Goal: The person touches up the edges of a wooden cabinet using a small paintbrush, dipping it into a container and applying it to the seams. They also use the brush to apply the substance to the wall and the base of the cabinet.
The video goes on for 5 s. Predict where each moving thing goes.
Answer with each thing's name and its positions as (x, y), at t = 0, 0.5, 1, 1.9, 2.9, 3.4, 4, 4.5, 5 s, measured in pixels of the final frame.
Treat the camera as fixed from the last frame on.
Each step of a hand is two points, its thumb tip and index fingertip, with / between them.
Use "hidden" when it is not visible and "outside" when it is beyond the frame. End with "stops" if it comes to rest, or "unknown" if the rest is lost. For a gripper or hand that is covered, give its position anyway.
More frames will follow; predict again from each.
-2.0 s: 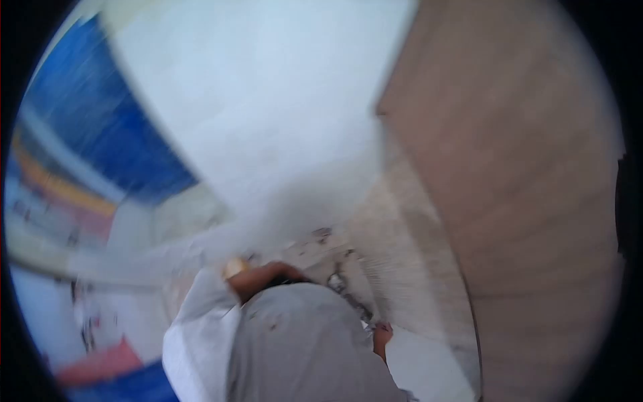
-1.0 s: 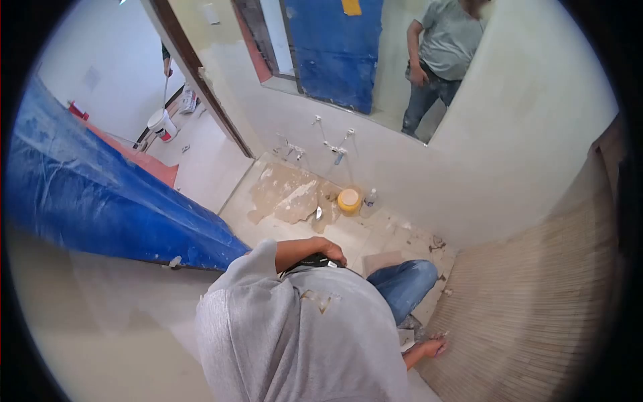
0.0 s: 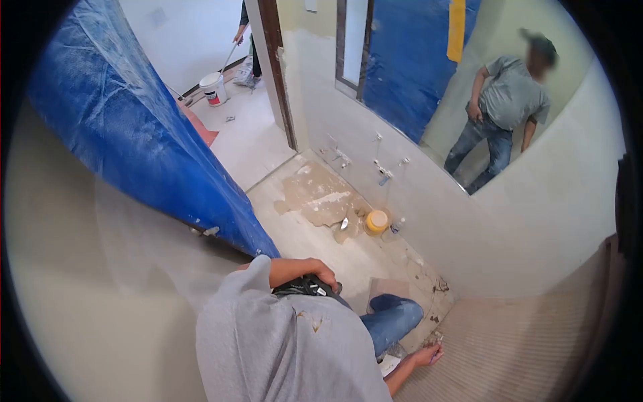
small blue-handled paintbrush: (438, 347) (429, 310) (434, 322) (392, 310) stops
left hand: (335, 294)/(325, 292) (330, 281)/(325, 280) (288, 128)/(259, 103) (329, 292)/(320, 290) (327, 290)/(317, 288) stops
right hand: (441, 343)/(441, 341) (428, 299)/(428, 299) (440, 310)/(439, 308) (387, 304)/(401, 301) stops

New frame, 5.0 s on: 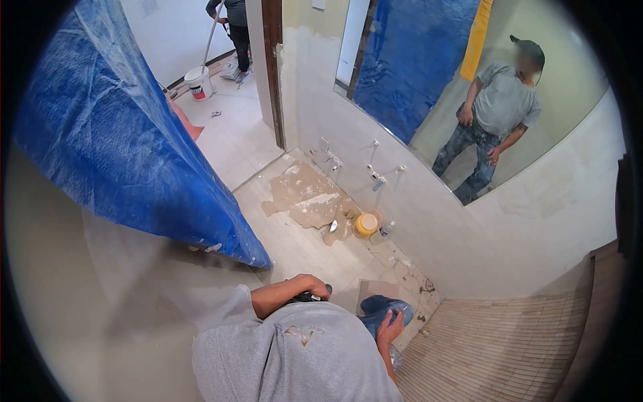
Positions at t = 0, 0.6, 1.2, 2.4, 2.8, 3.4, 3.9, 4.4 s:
small blue-handled paintbrush: (394, 317) (393, 318) (394, 318) (393, 317) (393, 317) (394, 316) (401, 326) (377, 374)
left hand: (326, 299)/(319, 296) (328, 300)/(319, 297) (329, 300)/(320, 296) (328, 300)/(319, 296) (326, 300)/(319, 296) (329, 299)/(319, 296) (322, 297)/(318, 297) (362, 300)/(367, 295)
right hand: (390, 311)/(401, 307) (390, 311)/(400, 307) (390, 311)/(401, 307) (390, 311)/(400, 307) (391, 311)/(400, 307) (391, 311)/(401, 307) (405, 319)/(408, 316) (383, 370)/(379, 372)

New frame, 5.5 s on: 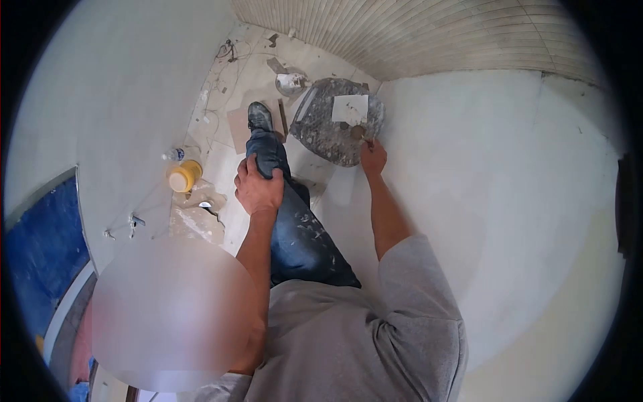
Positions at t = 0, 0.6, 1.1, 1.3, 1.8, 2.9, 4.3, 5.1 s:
small blue-handled paintbrush: (368, 143) (364, 139) (366, 144) (365, 150) (371, 150) (371, 148) hidden (380, 122)
left hand: (275, 171)/(252, 155) (286, 165)/(264, 147) stops
right hand: (365, 142)/(367, 139) (359, 138)/(363, 137) (363, 143)/(365, 141) (363, 149)/(365, 145) (366, 147)/(369, 145) (367, 148)/(369, 144) (374, 152)/(372, 155) (382, 121)/(377, 114)

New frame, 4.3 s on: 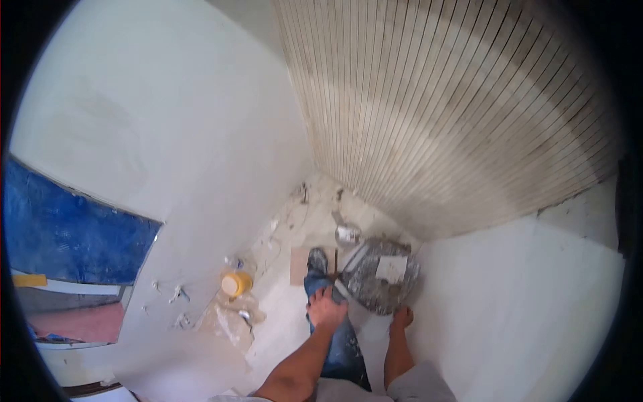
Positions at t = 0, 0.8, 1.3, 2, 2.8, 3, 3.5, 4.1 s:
small blue-handled paintbrush: hidden (410, 280) (417, 261) (460, 272) (507, 304) (509, 304) (498, 304) (509, 308)
left hand: (343, 302)/(329, 287) (347, 302)/(333, 287) (350, 302)/(337, 288) (339, 303)/(335, 288) (290, 315)/(289, 302) (285, 316)/(285, 303) (278, 316)/(279, 302) (274, 314)/(275, 302)
right hand: (404, 304)/(403, 306) (412, 280)/(409, 274) (423, 268)/(420, 264) (466, 280)/(465, 275) (514, 309)/(511, 308) (517, 310)/(513, 310) (510, 308)/(503, 307) (519, 311)/(512, 314)

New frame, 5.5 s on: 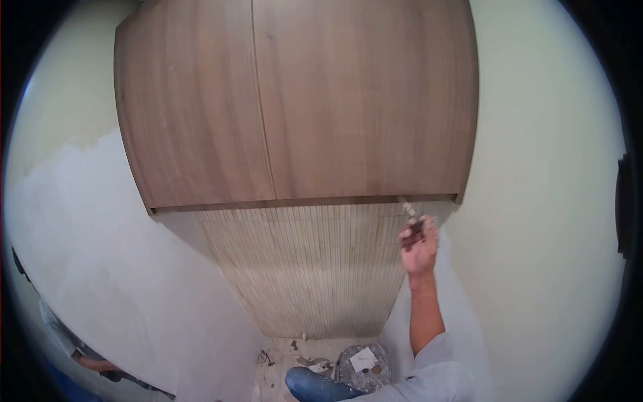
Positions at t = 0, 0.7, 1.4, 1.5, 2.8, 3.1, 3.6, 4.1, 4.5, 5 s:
small blue-handled paintbrush: hidden (405, 101) (400, 10) outside outside stops

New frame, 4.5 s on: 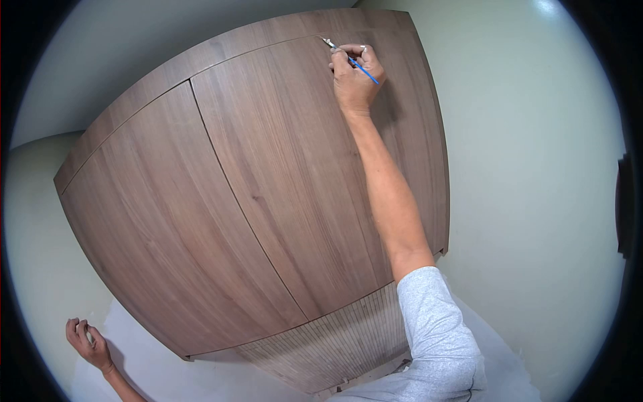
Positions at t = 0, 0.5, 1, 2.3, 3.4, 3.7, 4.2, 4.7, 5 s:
small blue-handled paintbrush: (350, 59) (350, 60) (352, 58) (350, 59) (432, 67) (431, 62) (428, 55) (437, 41) (433, 40)
right hand: (340, 51)/(341, 52) (341, 51)/(341, 52) (341, 51)/(342, 50) (342, 51)/(343, 52) (427, 58)/(426, 57) (425, 52)/(424, 50) (422, 43)/(421, 42) (429, 32)/(427, 33) (423, 31)/(421, 33)

